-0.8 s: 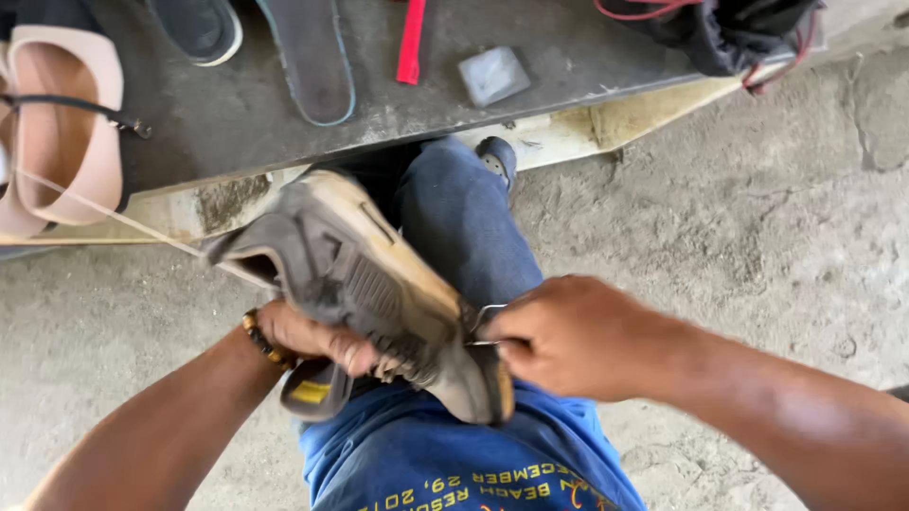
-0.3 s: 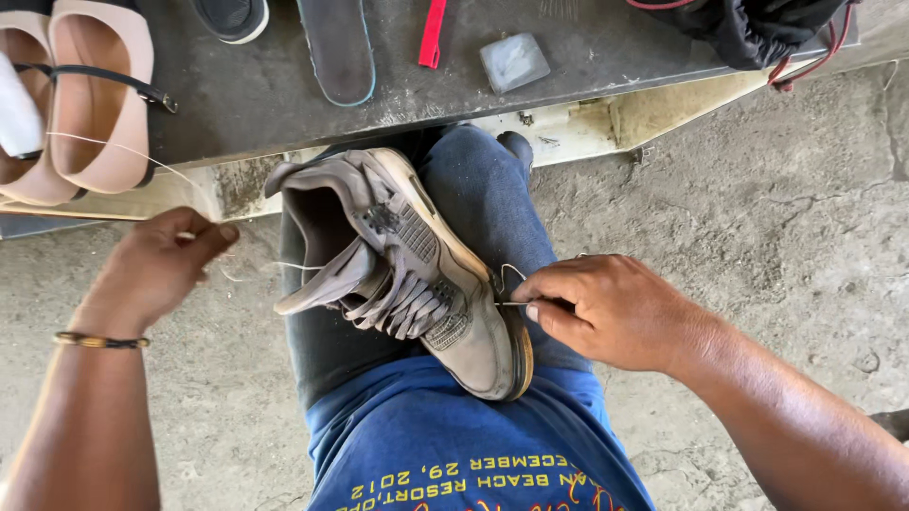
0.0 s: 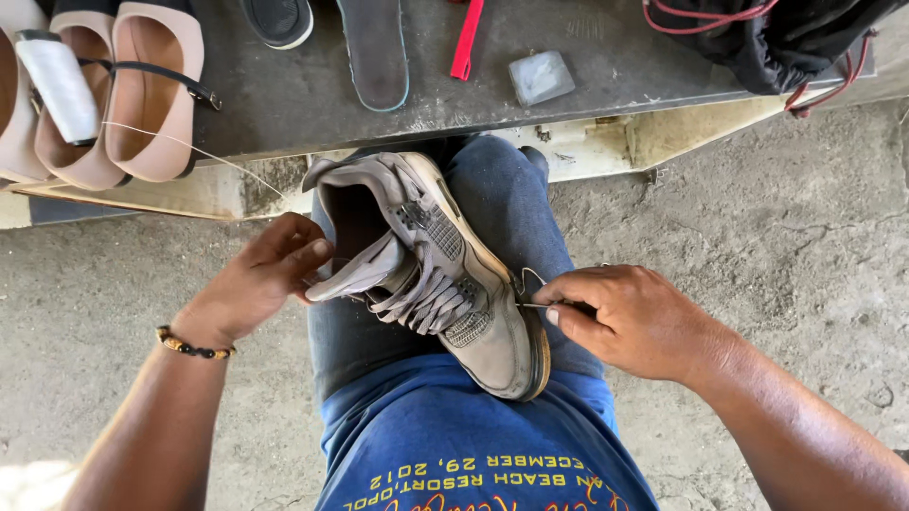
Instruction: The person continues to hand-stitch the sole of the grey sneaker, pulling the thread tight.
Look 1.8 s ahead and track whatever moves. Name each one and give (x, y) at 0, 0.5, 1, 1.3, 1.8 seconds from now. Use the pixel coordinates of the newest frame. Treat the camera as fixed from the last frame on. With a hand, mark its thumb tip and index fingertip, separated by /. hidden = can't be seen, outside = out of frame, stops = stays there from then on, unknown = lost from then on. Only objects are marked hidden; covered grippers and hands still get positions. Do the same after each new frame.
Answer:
grey sneaker: (438, 270) (438, 270) (420, 277) (424, 276) (433, 270)
stitching awl: (545, 305) (539, 306) (525, 316) (527, 311) (569, 289)
white thread: (256, 179) (259, 164) (258, 208) (263, 202) (264, 201)
left hand: (323, 261)/(331, 264) (298, 227)/(319, 225) (406, 299)/(432, 291) (405, 313)/(433, 297) (386, 328)/(418, 296)
right hand: (557, 320)/(539, 309) (555, 321)/(539, 314) (542, 326)/(543, 322) (546, 320)/(546, 315) (533, 317)/(599, 320)

